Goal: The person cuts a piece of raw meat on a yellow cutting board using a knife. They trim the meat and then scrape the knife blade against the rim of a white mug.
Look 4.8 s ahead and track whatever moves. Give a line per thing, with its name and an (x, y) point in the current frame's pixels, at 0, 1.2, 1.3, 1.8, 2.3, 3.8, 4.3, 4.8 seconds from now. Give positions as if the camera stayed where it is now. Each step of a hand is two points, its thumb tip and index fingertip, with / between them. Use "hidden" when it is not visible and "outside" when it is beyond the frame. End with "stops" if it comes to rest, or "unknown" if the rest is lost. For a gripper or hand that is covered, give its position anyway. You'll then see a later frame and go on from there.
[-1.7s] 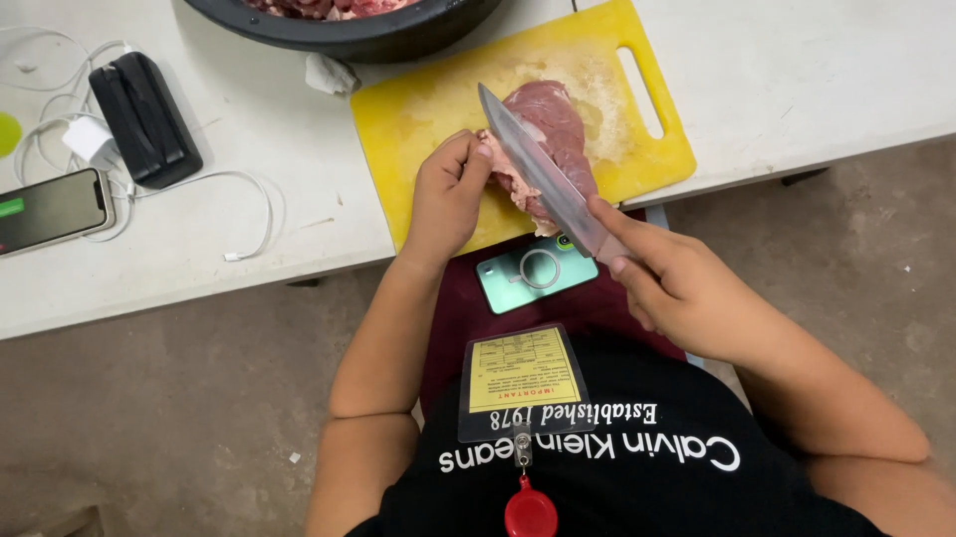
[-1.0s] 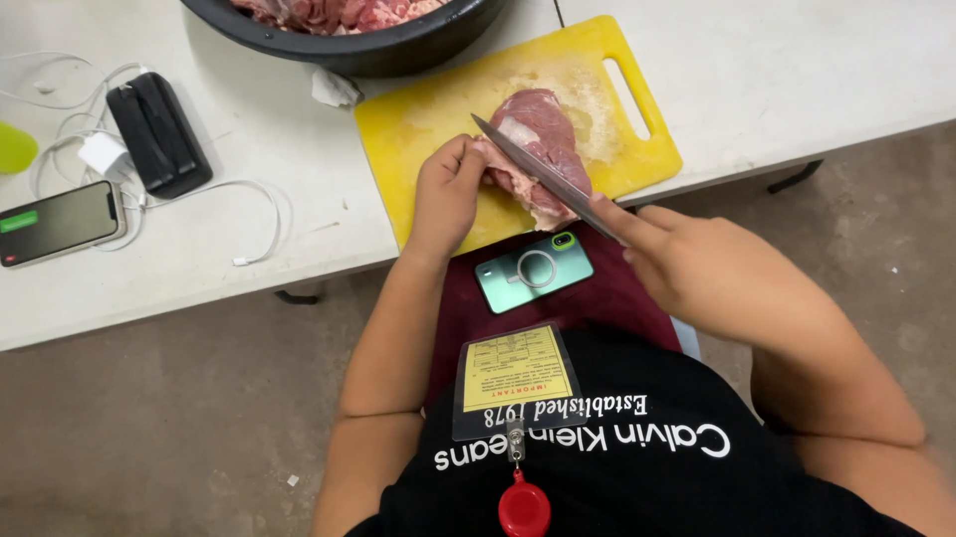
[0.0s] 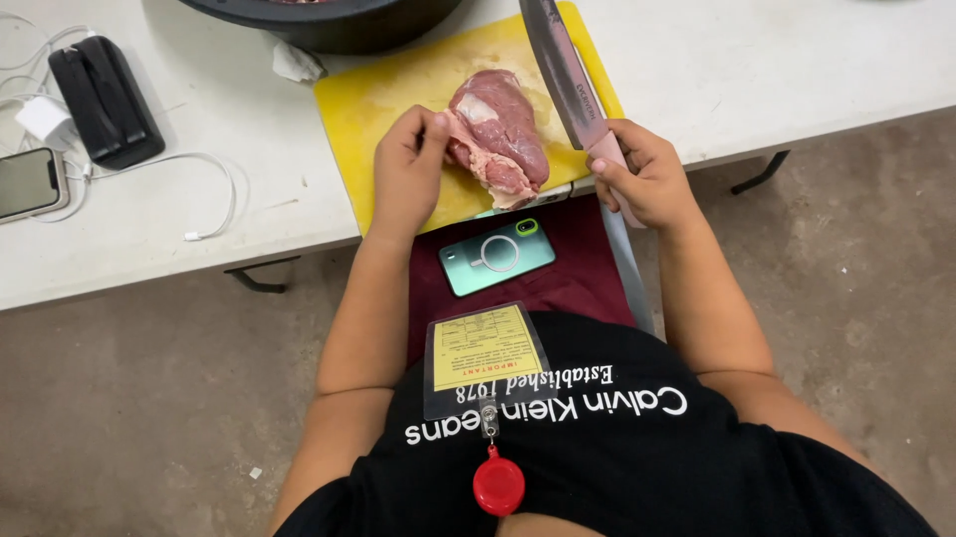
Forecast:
pink-handled kitchen knife: (578, 98) (609, 125) (630, 125) (711, 101) (592, 167) (566, 166) (618, 181) (615, 177)
piece of raw meat: (497, 136) (533, 109) (539, 112) (516, 111) (540, 120) (550, 125) (540, 133) (544, 130)
left hand: (443, 117)/(453, 141) (510, 108)/(494, 115) (512, 124)/(517, 123) (531, 155)/(537, 143) (522, 127)/(519, 140) (549, 126)/(526, 141) (535, 127)/(512, 139) (529, 120)/(530, 142)
right hand: (595, 162)/(585, 133) (620, 193)/(631, 123) (634, 190)/(658, 111) (716, 152)/(723, 131) (665, 141)/(645, 151) (644, 153)/(620, 154) (720, 172)/(682, 179) (716, 183)/(676, 177)

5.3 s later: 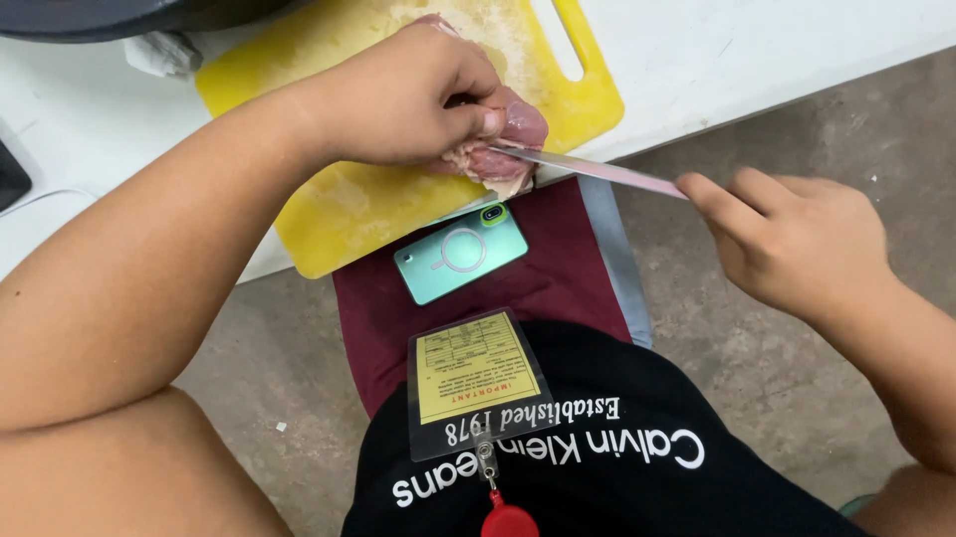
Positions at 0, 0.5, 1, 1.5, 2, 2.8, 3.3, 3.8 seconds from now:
pink-handled kitchen knife: (615, 175) (666, 160) (516, 150) (517, 159) (526, 175) (629, 223) (551, 199) (624, 232)
piece of raw meat: (502, 125) (452, 92) (460, 100) (466, 110) (466, 114) (461, 125) (472, 125) (472, 129)
left hand: (495, 115)/(453, 133) (440, 164)/(453, 161) (471, 187)/(470, 184) (484, 196)/(480, 195) (482, 204)/(477, 202) (468, 213)/(467, 211) (488, 218)/(486, 214) (461, 217)/(462, 218)
right hand: (732, 196)/(690, 186) (702, 230)/(694, 195) (605, 212)/(572, 149) (619, 212)/(574, 156) (627, 220)/(574, 164) (725, 278)/(682, 213) (633, 246)/(594, 188) (712, 279)/(675, 219)

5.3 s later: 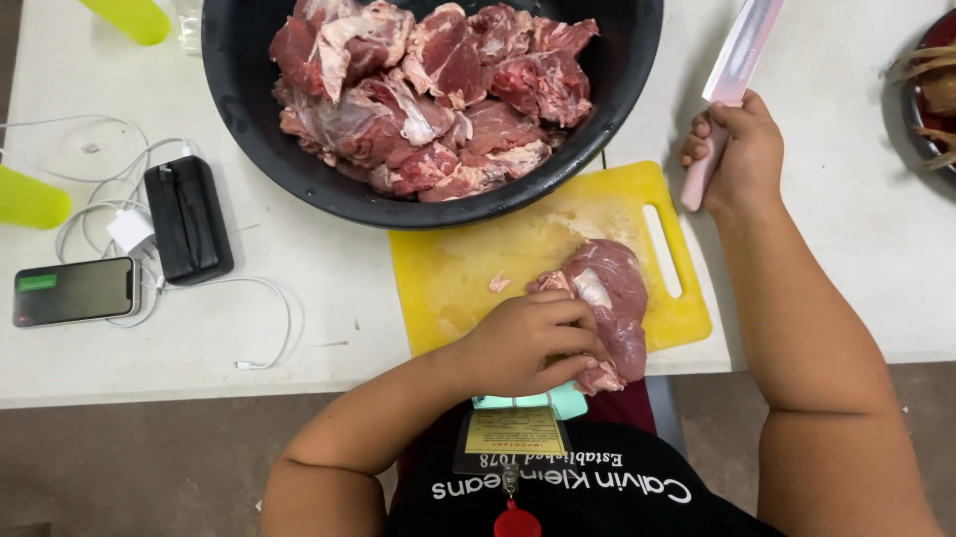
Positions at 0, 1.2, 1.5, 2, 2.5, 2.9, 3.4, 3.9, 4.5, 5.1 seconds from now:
pink-handled kitchen knife: (732, 75) (720, 80) (718, 82) (643, 111) (667, 93) (701, 83) (696, 91) (692, 91) (688, 94) (665, 100)
left hand: (592, 356)/(604, 360) (569, 332)/(589, 351) (576, 337)/(586, 348) (526, 262)/(530, 299) (618, 324)/(618, 308) (585, 400)/(617, 354) (614, 370)/(600, 364) (620, 362)/(602, 349) (616, 383)/(612, 354) (603, 350)/(599, 345)
right hand: (712, 112)/(722, 106) (702, 111)/(706, 101) (702, 112)/(702, 97) (700, 142)/(693, 144) (704, 130)/(707, 141) (711, 126)/(717, 147) (707, 131)/(714, 147) (705, 129)/(710, 143) (702, 131)/(709, 141) (690, 138)/(695, 145)

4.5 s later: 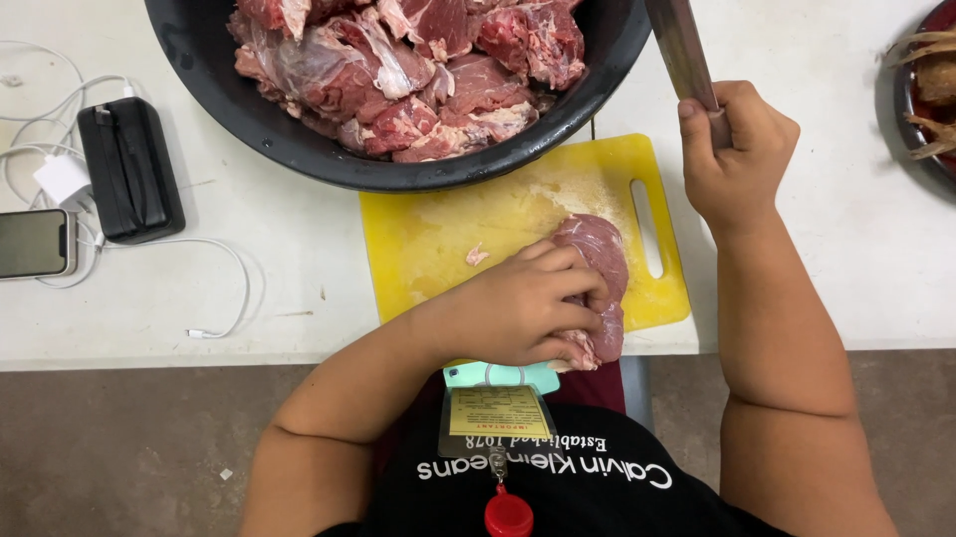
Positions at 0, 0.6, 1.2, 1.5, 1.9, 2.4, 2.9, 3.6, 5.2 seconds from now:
pink-handled kitchen knife: (684, 63) (660, 68) (748, 47) (780, 40) (783, 40) (782, 41) (781, 40) (741, 168) (769, 238)
left hand: (591, 362)/(588, 332) (580, 328)/(576, 323) (576, 290)/(588, 288) (563, 323)/(585, 317) (566, 293)/(573, 291) (583, 297)/(573, 292) (552, 277)/(559, 278) (498, 304)/(506, 293) (450, 286)/(455, 277)
right hand: (695, 104)/(701, 116) (682, 111)/(686, 119) (737, 68)/(735, 97) (769, 56)/(758, 77) (772, 59)/(759, 74) (769, 61)/(759, 76) (767, 60)/(757, 75) (746, 236)/(794, 171) (774, 288)/(775, 259)

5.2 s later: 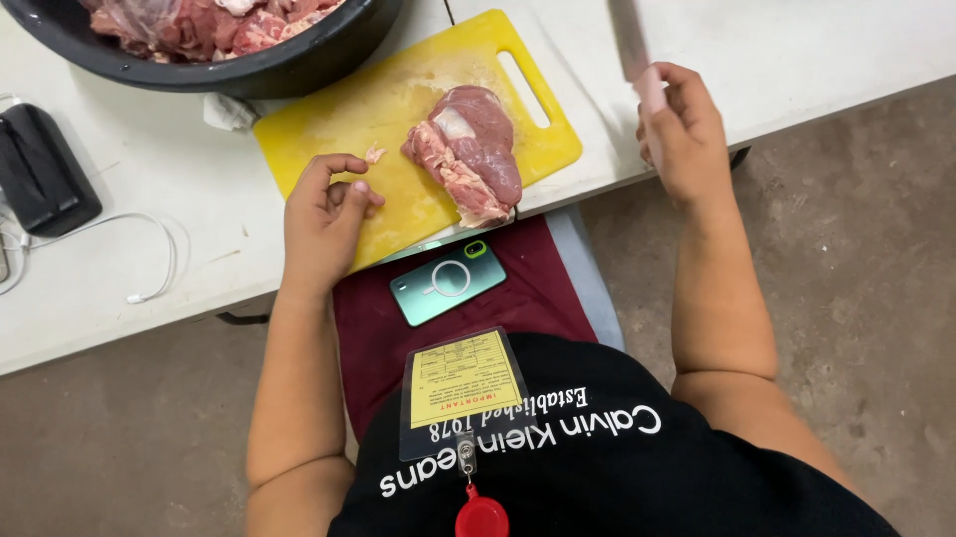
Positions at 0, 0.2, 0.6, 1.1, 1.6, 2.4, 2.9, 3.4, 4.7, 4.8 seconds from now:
pink-handled kitchen knife: (635, 52) (726, 16) outside outside outside outside (779, 55) (734, 110) (648, 167) (629, 184)
white mug: hidden hidden outside outside outside outside (606, 6) hidden (621, 180) (603, 173)
left hand: (361, 181)/(364, 172) (443, 97)/(441, 73) outside outside (604, 6)/outside (599, 17)/outside (616, 35)/outside unknown
right hand: (653, 96)/(649, 74) (721, 60)/(717, 44) outside outside outside outside (787, 68)/(773, 109) (731, 118)/(725, 151) (655, 208)/(642, 230) (634, 213)/(634, 238)

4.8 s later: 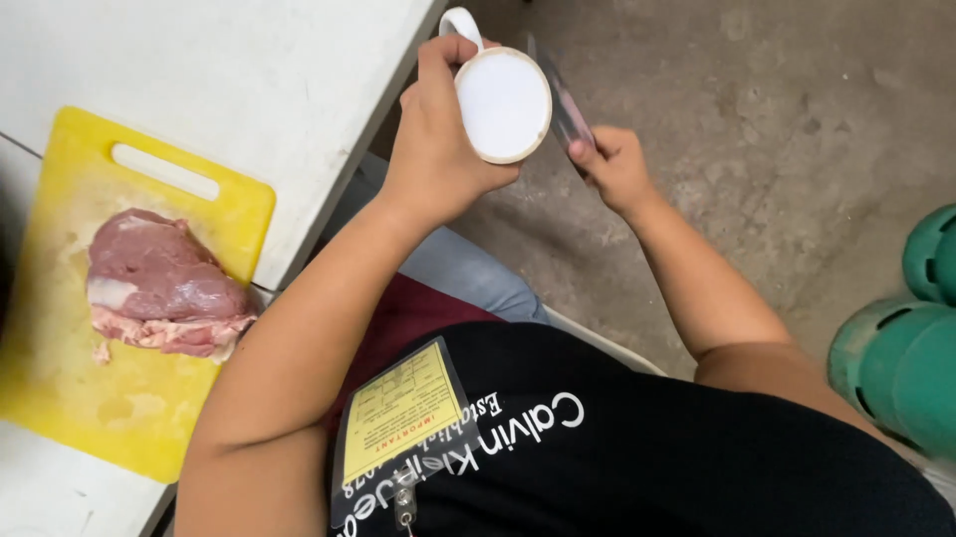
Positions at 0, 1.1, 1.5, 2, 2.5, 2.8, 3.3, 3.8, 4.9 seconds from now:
pink-handled kitchen knife: (566, 107) (565, 96) (573, 110) (561, 113) (550, 150) (554, 165) (560, 131) (550, 175) (622, 111)
white mug: (500, 103) (505, 125) (497, 131) (515, 145) (488, 140) (500, 151) (518, 159) (491, 154) (488, 147)
left hand: (519, 164)/(481, 66) (511, 172)/(482, 84) (505, 182)/(474, 97) (512, 187)/(491, 106) (507, 187)/(469, 112) (504, 198)/(483, 117) (516, 213)/(491, 129) (503, 209)/(467, 125) (519, 193)/(456, 114)
right hand: (579, 140)/(596, 170) (572, 140)/(578, 170) (570, 154)/(582, 182) (562, 152)/(568, 180) (551, 180)/(564, 205) (565, 189)/(588, 206) (564, 171)/(580, 191) (553, 184)/(573, 209) (582, 159)/(596, 137)

